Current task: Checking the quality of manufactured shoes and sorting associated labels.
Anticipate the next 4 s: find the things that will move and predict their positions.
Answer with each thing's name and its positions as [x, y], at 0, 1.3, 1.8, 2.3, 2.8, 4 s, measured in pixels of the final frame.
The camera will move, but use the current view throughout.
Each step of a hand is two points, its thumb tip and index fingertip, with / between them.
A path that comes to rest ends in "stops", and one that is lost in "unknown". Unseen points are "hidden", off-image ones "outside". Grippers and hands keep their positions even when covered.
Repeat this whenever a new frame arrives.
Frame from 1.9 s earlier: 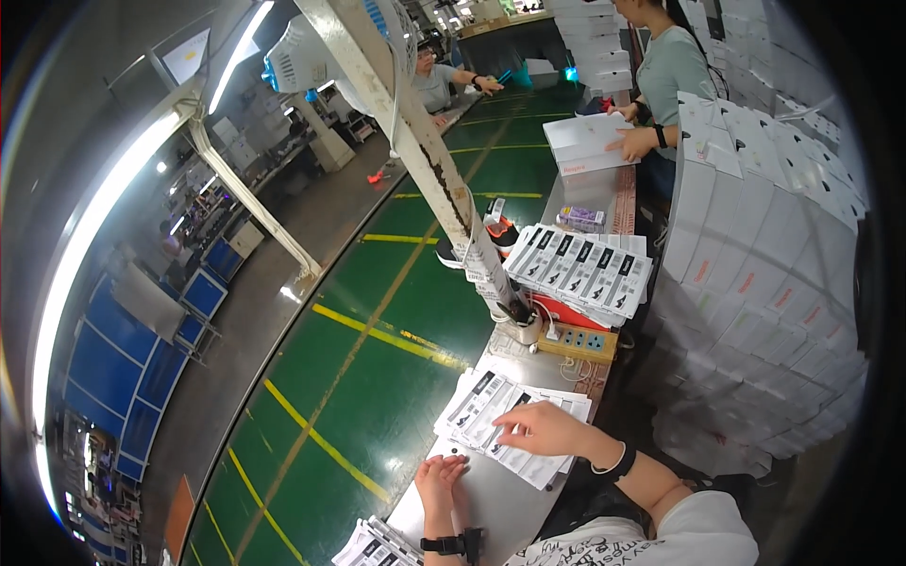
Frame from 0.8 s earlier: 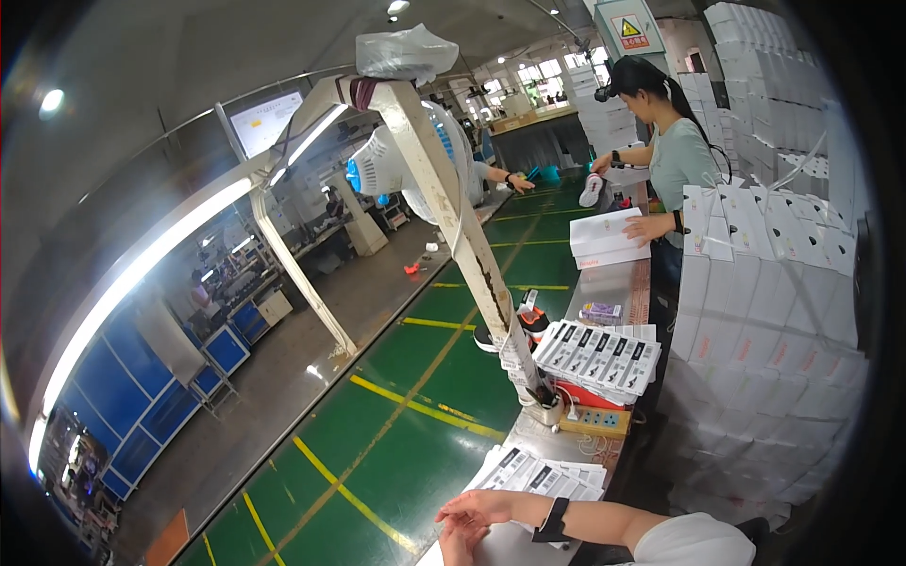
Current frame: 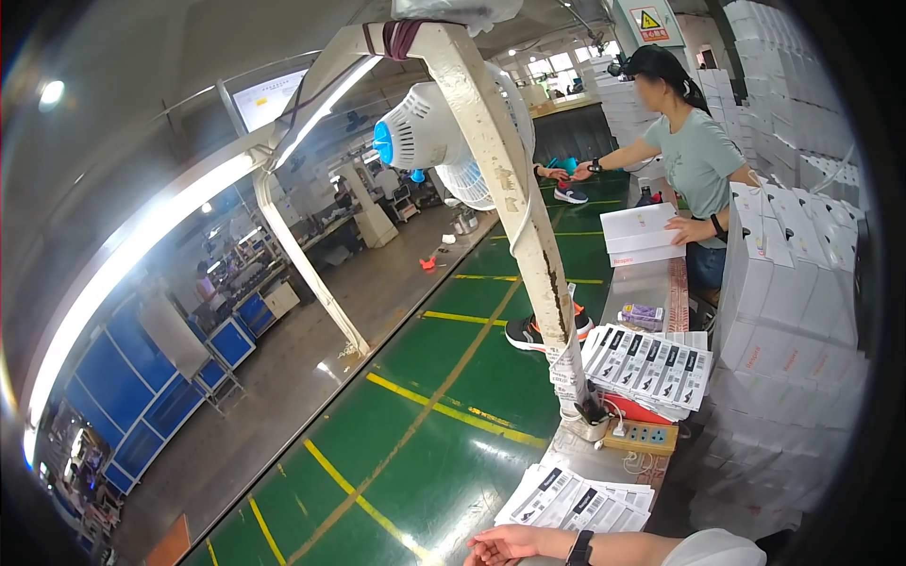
left hand: [474, 553]/[487, 547] [478, 551]/[491, 549] [483, 549]/[500, 542] [480, 550]/[494, 547] [447, 554]/[467, 536] unknown

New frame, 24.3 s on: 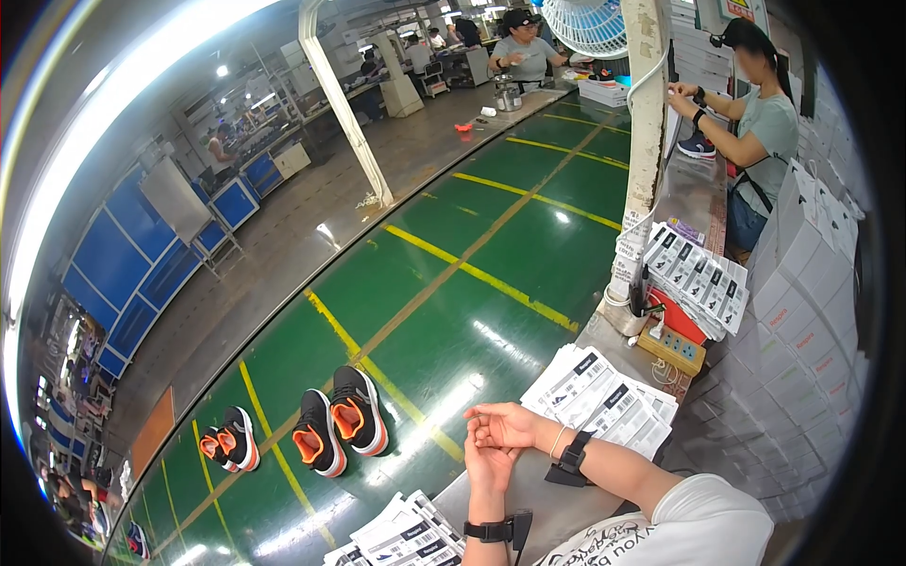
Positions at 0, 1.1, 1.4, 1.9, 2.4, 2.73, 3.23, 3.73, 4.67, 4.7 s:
left hand: [471, 431]/[489, 421] [472, 430]/[490, 419] [473, 430]/[491, 419] [473, 431]/[491, 419] [472, 430]/[490, 421] [474, 431]/[491, 421] [473, 431]/[490, 423] [470, 430]/[489, 421] [385, 468]/[393, 449] [384, 471]/[391, 453]

